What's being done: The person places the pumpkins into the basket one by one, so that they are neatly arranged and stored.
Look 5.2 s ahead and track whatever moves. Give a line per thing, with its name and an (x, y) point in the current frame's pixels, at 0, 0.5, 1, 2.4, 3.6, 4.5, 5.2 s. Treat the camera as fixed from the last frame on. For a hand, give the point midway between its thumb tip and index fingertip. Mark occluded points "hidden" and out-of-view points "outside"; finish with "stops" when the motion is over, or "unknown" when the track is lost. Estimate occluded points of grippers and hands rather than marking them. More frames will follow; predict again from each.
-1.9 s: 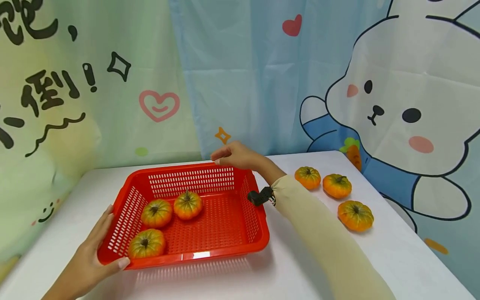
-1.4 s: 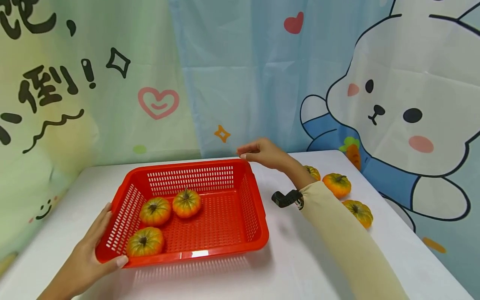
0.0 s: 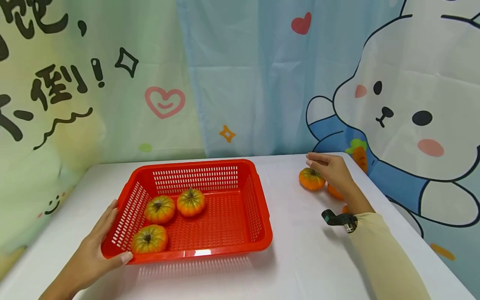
small orange pumpkin: (311, 178) (311, 178) (311, 179) (301, 181) (281, 166) (257, 161) (228, 168)
right hand: (311, 158) (315, 160) (313, 167) (304, 170) (284, 158) (261, 153) (232, 160)

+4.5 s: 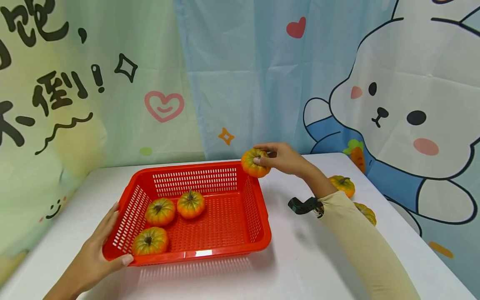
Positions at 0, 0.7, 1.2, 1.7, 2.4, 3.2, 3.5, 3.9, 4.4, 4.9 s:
small orange pumpkin: (256, 163) (227, 170) (210, 182) (201, 201) (194, 222) (198, 232) (199, 234) (193, 237) stops
right hand: (259, 155) (231, 162) (213, 175) (204, 193) (197, 214) (200, 223) (204, 224) (203, 224) (203, 218) (210, 204)

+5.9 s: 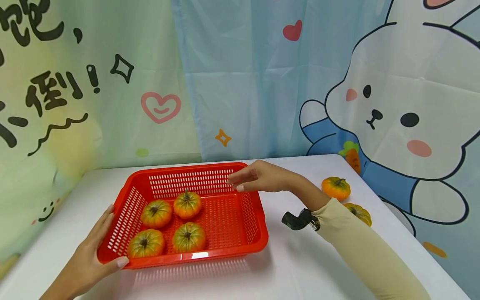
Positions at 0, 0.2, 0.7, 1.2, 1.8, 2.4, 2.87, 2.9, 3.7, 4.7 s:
orange-green pumpkin: (357, 216) (357, 216) (357, 216) (357, 216) (357, 216) (357, 216) (357, 216) (357, 216) (352, 218) (342, 216)
right hand: (239, 184) (249, 183) (268, 184) (281, 186) (308, 184) (342, 188) (361, 193) (362, 194) (357, 207) (347, 206)

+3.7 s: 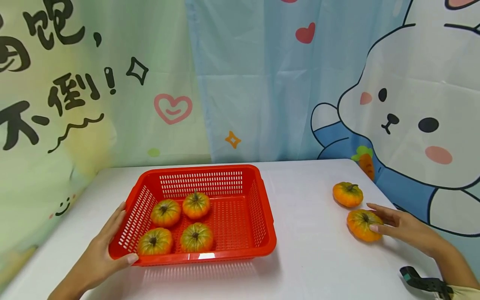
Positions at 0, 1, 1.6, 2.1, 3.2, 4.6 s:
orange-green pumpkin: (365, 225) (355, 223) (341, 213) (328, 205) (297, 191) (249, 180)
right hand: (370, 214) (360, 212) (346, 202) (335, 194) (305, 180) (257, 170)

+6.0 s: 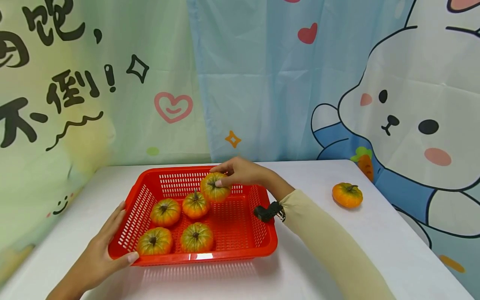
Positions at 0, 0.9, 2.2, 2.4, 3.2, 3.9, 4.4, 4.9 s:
orange-green pumpkin: (215, 187) (221, 203) stops
right hand: (220, 179) (222, 194) (233, 176) (239, 175) (266, 174) (288, 178) (306, 179) (324, 174)

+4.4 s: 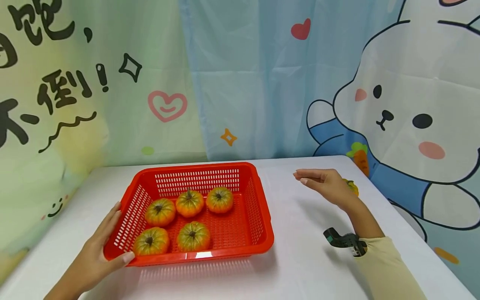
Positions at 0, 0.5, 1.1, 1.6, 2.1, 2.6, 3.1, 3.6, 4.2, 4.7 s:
small orange pumpkin: (349, 188) (349, 188) (349, 188) (349, 188) (343, 192) (341, 194) (335, 192) (330, 192) (314, 190) (301, 187)
right hand: (302, 176) (320, 171) (341, 166) (351, 170) (352, 178) (346, 181) (343, 181) (336, 181) (319, 178) (307, 175)

